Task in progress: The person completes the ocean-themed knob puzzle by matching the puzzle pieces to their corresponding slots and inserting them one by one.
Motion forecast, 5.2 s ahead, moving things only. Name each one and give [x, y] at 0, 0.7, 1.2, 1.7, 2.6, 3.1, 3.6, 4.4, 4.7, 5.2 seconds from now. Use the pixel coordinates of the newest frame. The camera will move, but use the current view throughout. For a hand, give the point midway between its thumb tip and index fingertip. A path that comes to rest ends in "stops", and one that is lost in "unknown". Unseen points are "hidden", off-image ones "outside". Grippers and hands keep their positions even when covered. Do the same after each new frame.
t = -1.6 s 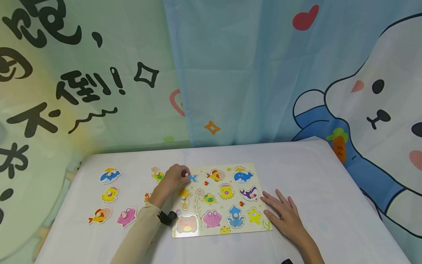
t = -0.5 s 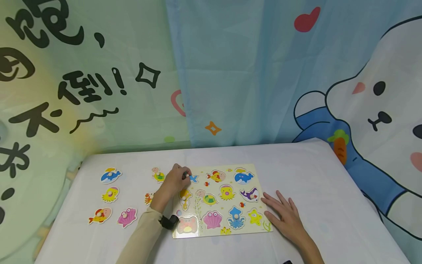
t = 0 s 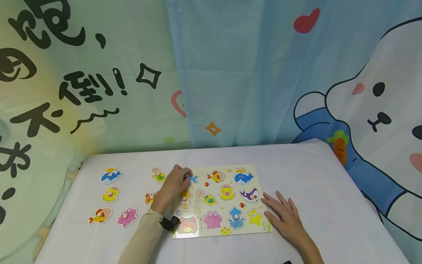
left hand: [200, 176] [200, 175] [189, 172] [168, 177] [108, 213] [113, 211] [116, 211] stops

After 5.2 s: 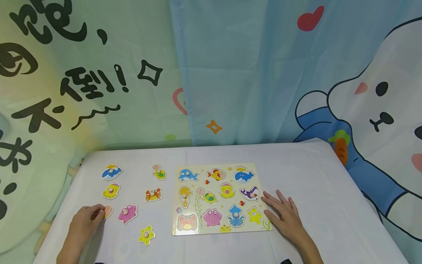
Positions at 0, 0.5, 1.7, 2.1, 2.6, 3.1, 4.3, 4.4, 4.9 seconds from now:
red, yellow and pink fish puzzle piece: [104, 213] [103, 213] [122, 198] [142, 188] [160, 181] [179, 178] [216, 175] stops
left hand: [117, 208] [117, 207] [136, 194] [155, 184] [172, 179] [191, 176] [225, 173] stops

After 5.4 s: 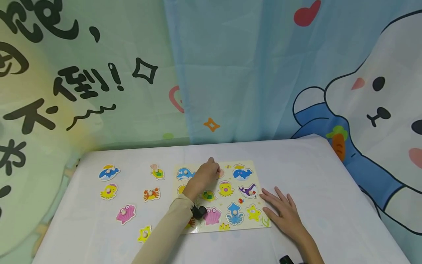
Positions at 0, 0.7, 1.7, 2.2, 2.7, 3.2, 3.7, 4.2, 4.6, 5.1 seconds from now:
left hand: [228, 172] [228, 173] [227, 171] [193, 161] unknown

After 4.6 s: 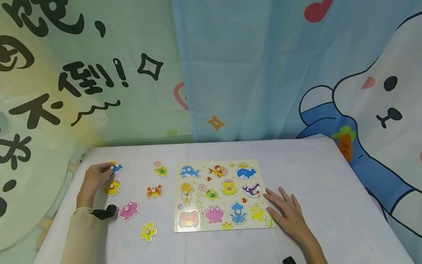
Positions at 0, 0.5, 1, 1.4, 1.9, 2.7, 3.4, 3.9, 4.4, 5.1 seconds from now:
blue whale puzzle piece with yellow spout: [113, 168] [114, 168] [115, 168] [116, 170] [121, 170] [156, 168] [199, 170] [228, 176] [247, 173] [248, 173]
left hand: [125, 167] [125, 167] [126, 166] [126, 168] [131, 167] [166, 167] [206, 169] [237, 173] [252, 172] [255, 172]

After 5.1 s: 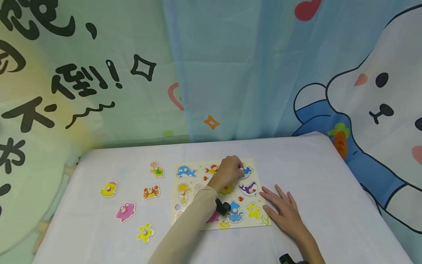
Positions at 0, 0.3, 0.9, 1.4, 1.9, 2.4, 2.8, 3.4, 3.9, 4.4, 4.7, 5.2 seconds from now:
left hand: [251, 170] [252, 169] [252, 169] [251, 167] [261, 165] [275, 175] [250, 169] [193, 160] [176, 201] [137, 208] stops

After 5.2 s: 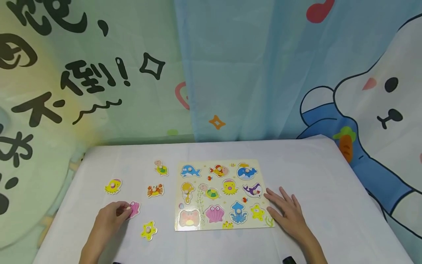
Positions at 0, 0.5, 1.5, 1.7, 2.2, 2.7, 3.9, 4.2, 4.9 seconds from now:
pink clam shell puzzle piece: [131, 210] [140, 208] [206, 214] [214, 214] [218, 215] [216, 213] stops
left hand: [142, 207] [152, 205] [214, 210] [223, 209] [226, 213] [223, 209] [224, 209] [225, 210] [178, 168]

